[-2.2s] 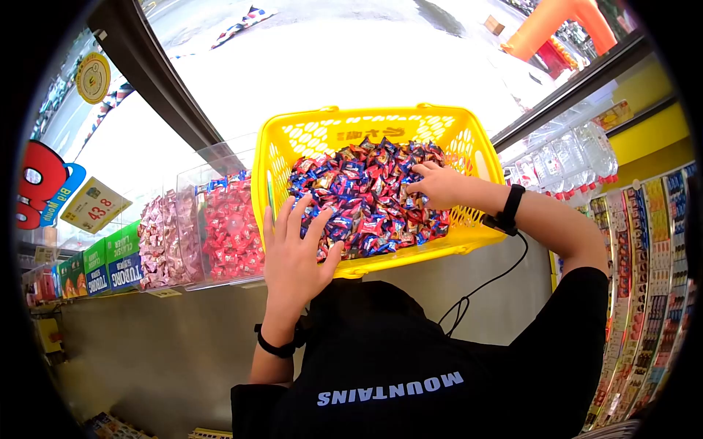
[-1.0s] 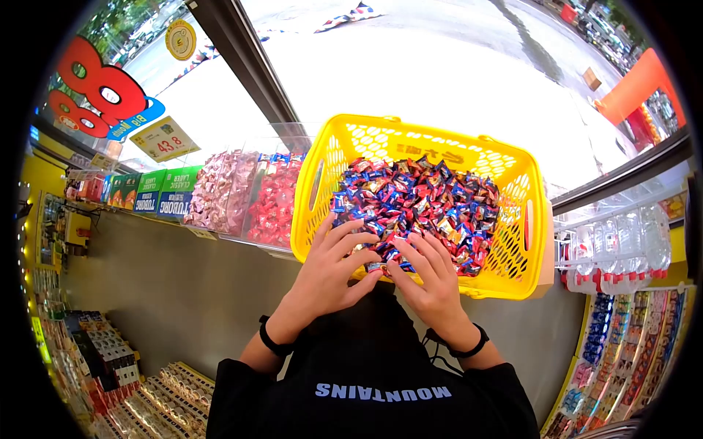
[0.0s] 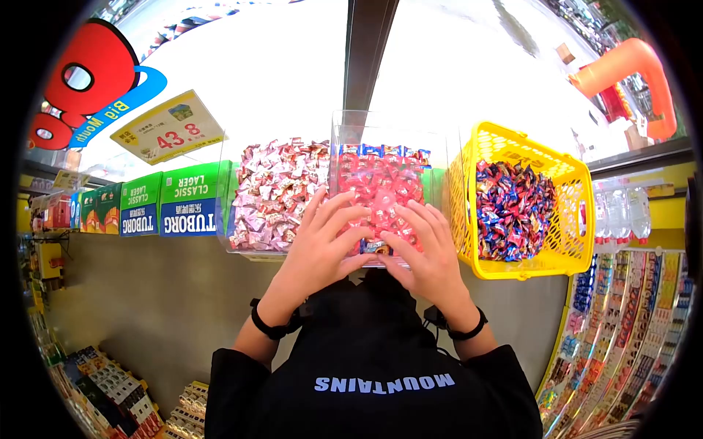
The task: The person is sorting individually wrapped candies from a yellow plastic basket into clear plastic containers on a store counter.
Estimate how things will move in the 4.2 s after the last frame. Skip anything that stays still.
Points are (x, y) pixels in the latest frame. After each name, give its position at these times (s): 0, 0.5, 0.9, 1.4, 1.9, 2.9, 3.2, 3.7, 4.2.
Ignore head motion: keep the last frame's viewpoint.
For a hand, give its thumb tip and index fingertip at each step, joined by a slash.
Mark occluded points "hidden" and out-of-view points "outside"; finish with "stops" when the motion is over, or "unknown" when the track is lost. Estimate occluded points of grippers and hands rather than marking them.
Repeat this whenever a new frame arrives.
blue and red wrapped candy: (376, 247) (358, 191) (351, 166) (348, 162) stops
left hand: (370, 257)/(366, 235) (347, 225)/(341, 179) (348, 224)/(337, 178) unknown
right hand: (385, 257)/(385, 233) (365, 197)/(368, 186) (354, 182)/(357, 173) (354, 171)/(357, 162) (361, 165)/(357, 156) (517, 267)/(528, 254) (547, 255)/(556, 246) (547, 247)/(553, 240) (546, 247)/(550, 240)

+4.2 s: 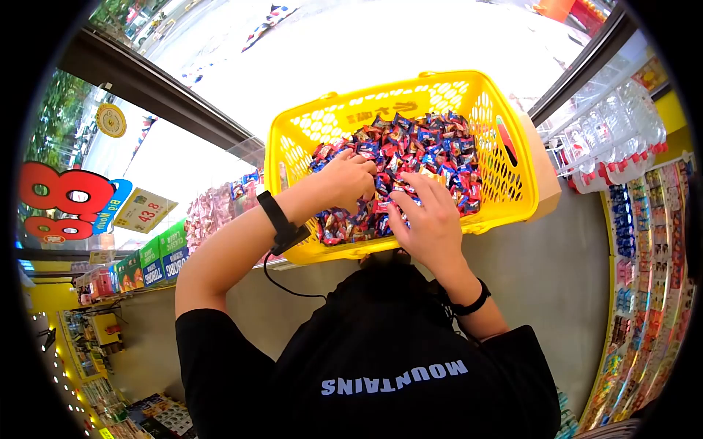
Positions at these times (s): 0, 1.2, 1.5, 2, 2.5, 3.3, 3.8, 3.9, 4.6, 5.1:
blue and red wrapped candy: hidden (279, 247) (226, 253) (214, 248) (222, 236) (254, 186) (256, 185) (256, 185) (256, 185) hidden
left hand: (348, 212)/(365, 203) (277, 256)/(265, 239) (225, 260)/(219, 247) (212, 252)/(207, 243) (222, 243)/(212, 230) (225, 235)/(210, 213) (225, 235)/(211, 213) (225, 235)/(211, 213) (220, 236)/(205, 215) (291, 230)/(278, 203)
right hand: (393, 207)/(396, 194) (285, 245)/(272, 231) (230, 256)/(219, 242) (218, 248)/(207, 241) (221, 239)/(213, 228) (254, 187)/(256, 185) (256, 217)/(257, 194) (257, 217)/(259, 194) (249, 258)/(234, 239) (338, 245)/(328, 225)

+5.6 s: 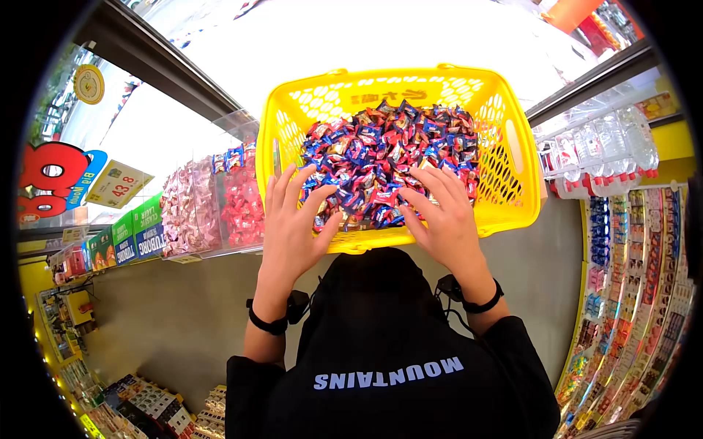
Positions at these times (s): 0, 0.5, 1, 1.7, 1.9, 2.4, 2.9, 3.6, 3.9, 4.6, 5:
blue and red wrapped candy: hidden hidden hidden (392, 211) (387, 221) (338, 249) (254, 242) (257, 231) (239, 174) hidden hidden
left hand: (335, 216)/(330, 190) (333, 198)/(344, 170) (340, 189)/(345, 188) (381, 210)/(386, 202) (379, 223)/(380, 216) (333, 257)/(329, 234) (259, 249)/(253, 231) (258, 240)/(256, 224) (242, 183)/(235, 172) (249, 165)/(248, 154) (248, 160)/(246, 154)
right hand: (405, 206)/(407, 194) (402, 205)/(406, 191) (401, 209)/(409, 195) (402, 218)/(406, 198) (407, 226)/(403, 215) (353, 246)/(349, 242) (267, 248)/(261, 243) (270, 242)/(255, 237) (268, 229)/(252, 218) stops

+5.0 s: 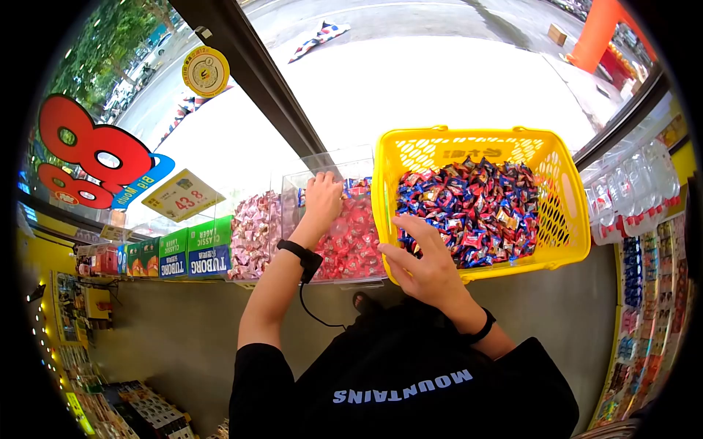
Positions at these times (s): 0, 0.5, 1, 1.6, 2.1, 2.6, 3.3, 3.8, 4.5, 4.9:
blue and red wrapped candy: hidden hidden hidden hidden (425, 225) (408, 258) (375, 238) (361, 200) hidden hidden
left hand: (338, 198)/(338, 192) (343, 191)/(341, 181) (421, 247)/(413, 194) (422, 243)/(420, 195) (421, 244)/(416, 214) (408, 267)/(406, 253) (366, 244)/(362, 229) (356, 207)/(352, 197) (357, 236)/(356, 207) (361, 230)/(359, 197)
right hand: (391, 259)/(383, 245) (391, 262)/(385, 247) (446, 252)/(442, 232) (458, 206)/(447, 196) (431, 223)/(428, 213) (422, 259)/(420, 249) (417, 256)/(410, 243) (415, 257)/(409, 241) (419, 253)/(411, 238) (420, 253)/(413, 236)

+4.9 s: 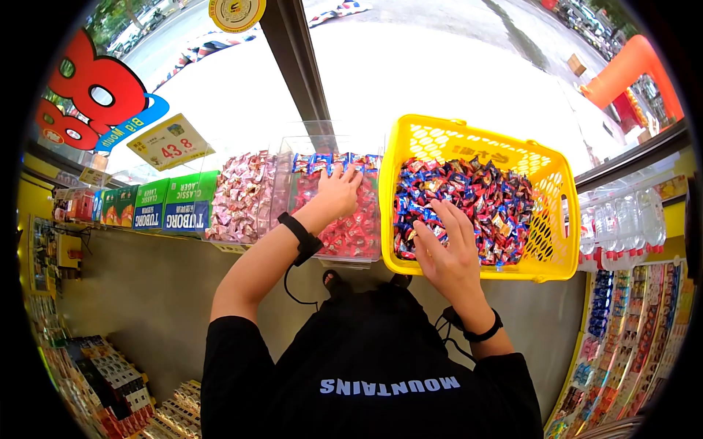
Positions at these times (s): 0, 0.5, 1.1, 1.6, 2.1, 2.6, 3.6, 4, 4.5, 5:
blue and red wrapped candy: hidden hidden hidden hidden hidden (428, 227) (319, 248) (288, 240) (296, 177) hidden
left hand: (354, 207)/(357, 174) (364, 187)/(367, 153) (428, 230)/(438, 194) (429, 233)/(439, 202) (429, 236)/(437, 207) (431, 236)/(421, 216) (322, 258)/(317, 244) (286, 246)/(279, 232) (276, 220)/(262, 183) (276, 220)/(263, 182)
right hand: (422, 241)/(420, 223) (422, 242)/(424, 223) (456, 247)/(464, 229) (485, 234)/(485, 218) (456, 225)/(456, 216) (437, 237)/(437, 223) (333, 253)/(326, 238) (295, 250)/(293, 233) (306, 190)/(307, 180) (304, 174)/(304, 171)

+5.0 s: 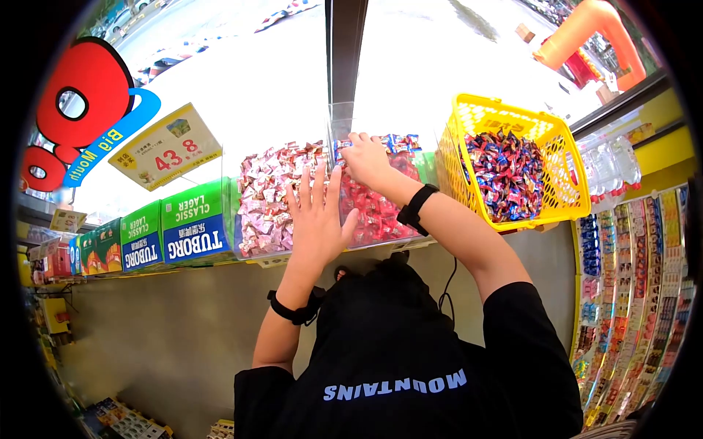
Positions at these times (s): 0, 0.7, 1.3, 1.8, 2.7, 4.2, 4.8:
blue and red wrapped candy: hidden hidden hidden hidden (525, 170) (522, 205) (500, 204)
left hand: (352, 210)/(335, 168) (381, 213)/(370, 170) (499, 210)/(503, 174) (518, 198)/(518, 169) (521, 177)/(524, 169) (520, 214)/(517, 203) (491, 198)/(502, 188)
right hand: (348, 161)/(347, 157) (432, 224)/(431, 207) (537, 206)/(542, 194) (559, 195)/(562, 184) (561, 193)/(563, 185) (525, 209)/(527, 198) (495, 204)/(498, 192)

